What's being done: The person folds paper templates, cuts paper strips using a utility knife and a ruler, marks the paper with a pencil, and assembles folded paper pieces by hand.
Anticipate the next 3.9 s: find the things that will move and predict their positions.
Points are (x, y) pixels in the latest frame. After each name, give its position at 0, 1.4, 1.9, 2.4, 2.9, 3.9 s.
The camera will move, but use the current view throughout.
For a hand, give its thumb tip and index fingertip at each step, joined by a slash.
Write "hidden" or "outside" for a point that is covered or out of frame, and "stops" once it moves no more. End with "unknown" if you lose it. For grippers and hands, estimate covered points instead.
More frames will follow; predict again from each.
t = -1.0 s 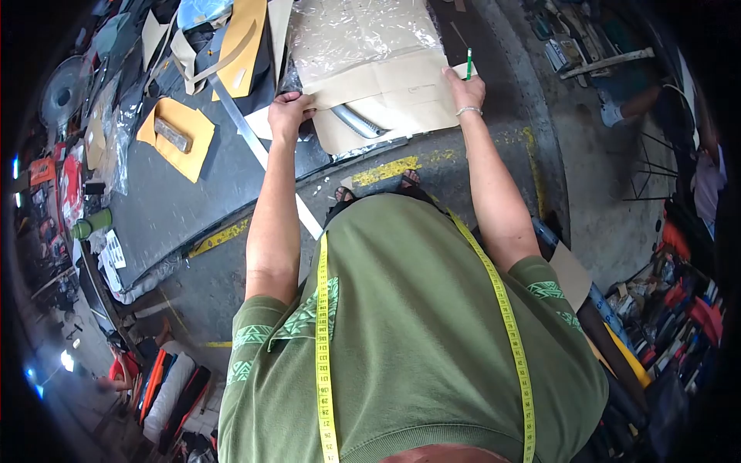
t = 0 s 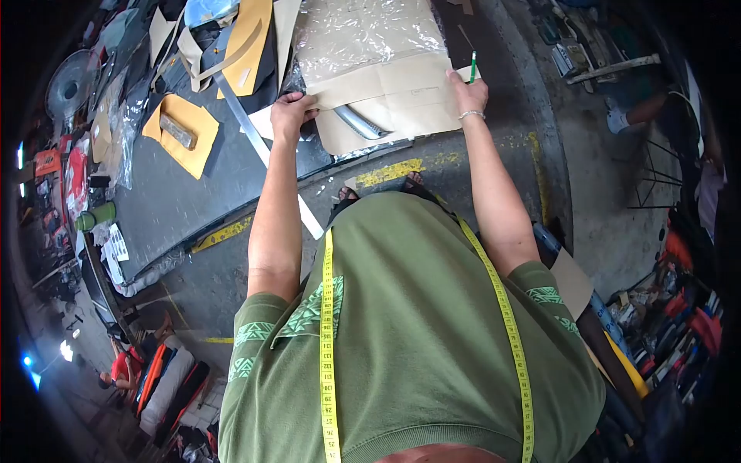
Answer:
long tan paper strip with end tabs: (380, 80) (216, 245) (196, 253) (161, 231) (145, 206) (139, 188)
green pencil: (472, 68) (275, 222) (210, 224) (173, 186) (157, 181) (151, 191)
left hand: (313, 98)/(302, 96) (210, 288)/(203, 278) (202, 293)/(202, 288) (160, 267)/(161, 263) (139, 227)/(140, 222) (138, 196)/(136, 178)
right hand: (448, 71)/(460, 81) (257, 216)/(261, 216) (200, 225)/(204, 222) (165, 188)/(173, 191) (154, 181)/(157, 181) (146, 186)/(150, 188)

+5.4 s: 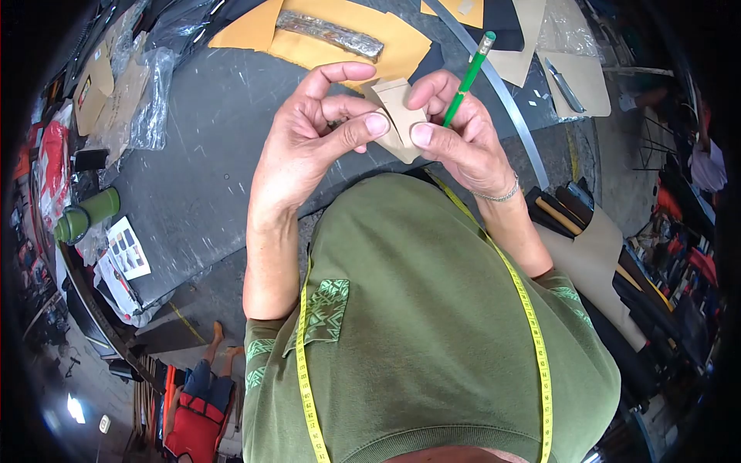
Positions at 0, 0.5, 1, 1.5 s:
long tan paper strip with end tabs: (396, 118) (392, 128) (385, 132) (383, 146)
green pencil: (467, 83) (451, 93) (449, 94) (423, 91)
left hand: (383, 117)/(368, 73) (374, 132)/(367, 82) (370, 139)/(364, 86) (373, 144)/(367, 93)
right hand: (416, 129)/(408, 102) (408, 148)/(400, 108) (403, 147)/(394, 115) (398, 151)/(384, 135)

